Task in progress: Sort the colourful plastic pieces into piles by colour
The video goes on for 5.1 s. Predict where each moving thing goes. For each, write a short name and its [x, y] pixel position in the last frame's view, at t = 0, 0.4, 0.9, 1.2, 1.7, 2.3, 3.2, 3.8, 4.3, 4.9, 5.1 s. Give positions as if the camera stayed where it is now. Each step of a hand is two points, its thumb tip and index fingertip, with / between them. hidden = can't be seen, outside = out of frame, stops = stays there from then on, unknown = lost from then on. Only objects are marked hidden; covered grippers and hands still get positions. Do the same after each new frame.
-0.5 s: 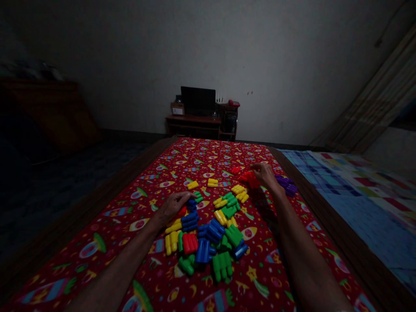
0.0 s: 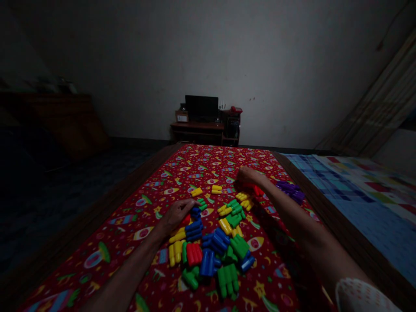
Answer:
red plastic piece: [185, 219] [185, 219] [185, 219] [177, 219] [242, 181] [245, 184] [245, 184] [245, 184] [245, 184] hidden hidden
red plastic piece: [194, 254] [194, 254] [194, 254] [194, 254] [194, 254] [194, 254] [194, 254] [208, 220] [256, 188] [256, 191] hidden
yellow plastic piece: [242, 197] [242, 197] [242, 197] [242, 197] [242, 197] [241, 198] [225, 197] stops
left hand: [196, 202]/[199, 209] [196, 202]/[200, 208] [187, 194]/[197, 193] [181, 191]/[194, 190] [183, 192]/[196, 193] [184, 193]/[196, 194] stops
right hand: [237, 177]/[239, 181] [239, 180]/[239, 185] [192, 226]/[193, 226] [186, 225]/[184, 220] [245, 181]/[243, 181] [235, 201]/[233, 199] [227, 217]/[222, 204] [202, 238]/[192, 226] [250, 190]/[253, 188] [230, 207]/[221, 199] [227, 208]/[220, 202]

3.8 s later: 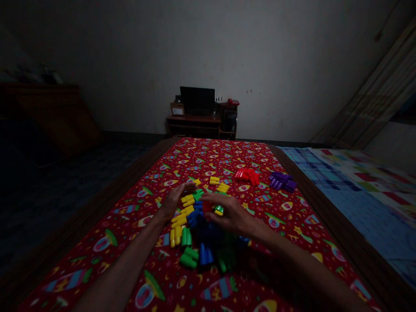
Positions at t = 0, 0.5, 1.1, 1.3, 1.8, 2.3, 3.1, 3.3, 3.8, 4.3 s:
red plastic piece: [207, 207] [252, 179] [252, 182] hidden hidden hidden hidden hidden hidden hidden
yellow plastic piece: [223, 188] [223, 188] [222, 189] [223, 190] [259, 189] [291, 205] [283, 198] [289, 201] [292, 205] [292, 205]
yellow plastic piece: [214, 180] [214, 180] [214, 180] [214, 180] [214, 180] [214, 180] [214, 180] [214, 180] [214, 180] [239, 184]
right hand: [203, 223]/[193, 212] [247, 181]/[249, 180] [227, 197]/[219, 190] [225, 198]/[218, 193] [265, 191]/[262, 189] [294, 202]/[291, 201] [279, 201]/[280, 195] [288, 206]/[291, 202] [232, 186]/[227, 183] [240, 187]/[238, 181]

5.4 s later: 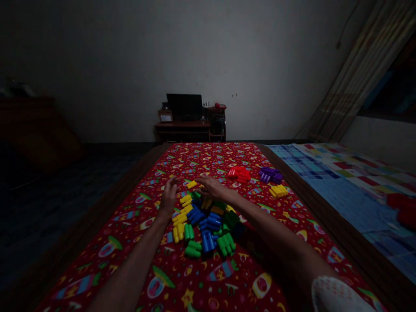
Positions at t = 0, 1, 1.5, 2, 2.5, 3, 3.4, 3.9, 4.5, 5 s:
yellow plastic piece: [192, 185] [276, 181] [278, 184] [281, 187] [281, 187] hidden hidden hidden hidden hidden
yellow plastic piece: [217, 210] [217, 210] [217, 210] [218, 202] [218, 196] [265, 191] [289, 200] [290, 201] [290, 201] hidden
yellow plastic piece: [207, 203] [207, 203] [207, 203] [207, 203] [207, 203] [207, 203] [207, 203] [209, 203] [211, 200] [272, 197]
left hand: [176, 184]/[177, 177] [179, 188]/[181, 184] [179, 188]/[182, 184] [180, 188]/[183, 184] [180, 188]/[183, 184] [181, 188]/[183, 184] [181, 188]/[184, 184] [181, 188]/[184, 184] [204, 200]/[204, 193] [202, 199]/[200, 190]
right hand: [197, 192]/[194, 184] [274, 182]/[275, 181] [266, 182]/[263, 183] [215, 213]/[209, 200] [220, 200]/[217, 202] [269, 191]/[265, 187] [290, 193]/[287, 190] [212, 202]/[215, 202] [214, 199]/[209, 195] [274, 195]/[271, 194]

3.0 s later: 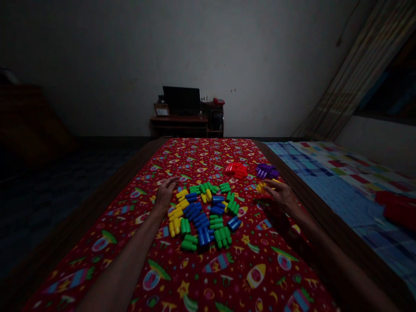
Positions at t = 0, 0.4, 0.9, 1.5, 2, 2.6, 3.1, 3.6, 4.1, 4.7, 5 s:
yellow plastic piece: [261, 187] [283, 195] [285, 197] [285, 197] hidden hidden hidden hidden hidden hidden hidden
yellow plastic piece: [206, 196] [206, 196] [205, 198] [207, 195] [267, 193] [280, 197] [280, 197] [280, 197] [280, 197] [280, 197] hidden
yellow plastic piece: [176, 213] [176, 213] [176, 213] [176, 213] [176, 213] [176, 213] [175, 209] [204, 194] [274, 184] [279, 187] hidden
yellow plastic piece: [175, 226] [175, 226] [175, 226] [175, 226] [175, 226] [175, 226] [188, 223] [200, 220] [182, 230] stops
left hand: [177, 183]/[179, 179] [177, 183]/[180, 179] [177, 183]/[180, 179] [200, 195]/[200, 188] [198, 194]/[196, 185] [193, 187]/[195, 186] [176, 178]/[180, 178] [177, 179]/[181, 179] [179, 180]/[182, 179] stops
right hand: [265, 187]/[261, 183] [285, 189]/[282, 186] [209, 197]/[211, 197] [211, 194]/[206, 190] [269, 190]/[267, 190] [228, 203]/[225, 205] [172, 233]/[173, 230] [209, 192]/[204, 191] [276, 179]/[273, 181] [289, 183]/[288, 185] [268, 176]/[264, 177]

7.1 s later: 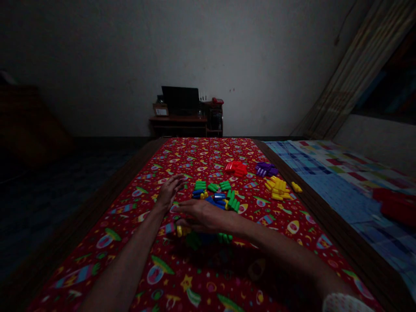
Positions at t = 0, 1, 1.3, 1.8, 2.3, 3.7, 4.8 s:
yellow plastic piece: [183, 230] [232, 196] [293, 186] hidden hidden hidden hidden
yellow plastic piece: [204, 195] [204, 195] [204, 195] [204, 195] [204, 195] [204, 195] [268, 185]
right hand: [179, 227]/[173, 221] [232, 200]/[228, 189] [288, 186]/[292, 178] [296, 182]/[291, 184] [298, 185]/[294, 179] [211, 233]/[205, 231] [268, 183]/[267, 183]

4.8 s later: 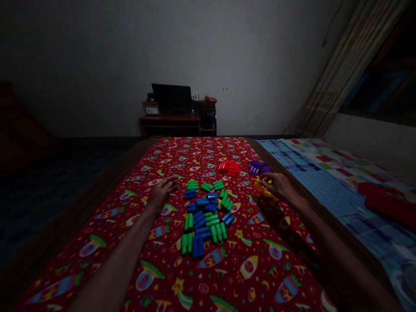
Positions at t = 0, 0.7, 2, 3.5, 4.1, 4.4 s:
yellow plastic piece: [220, 203] [220, 203] [266, 183] hidden hidden hidden
green plastic piece: [218, 185] [218, 185] [218, 185] [226, 186] [237, 185] [237, 185]
green plastic piece: [207, 187] [207, 187] [207, 187] [183, 191] [198, 187] [218, 186]
green plastic piece: [192, 185] [192, 185] [192, 185] [192, 185] [190, 191] [189, 193]
left hand: [175, 181]/[177, 179] [175, 182]/[177, 179] [176, 182]/[177, 179] [184, 185]/[184, 186] [197, 191]/[197, 180] [194, 195]/[193, 191]
right hand: [260, 181]/[259, 181] [232, 194]/[228, 194] [278, 189]/[270, 180] [225, 184]/[221, 181] [203, 194]/[198, 187] [222, 186]/[224, 191]

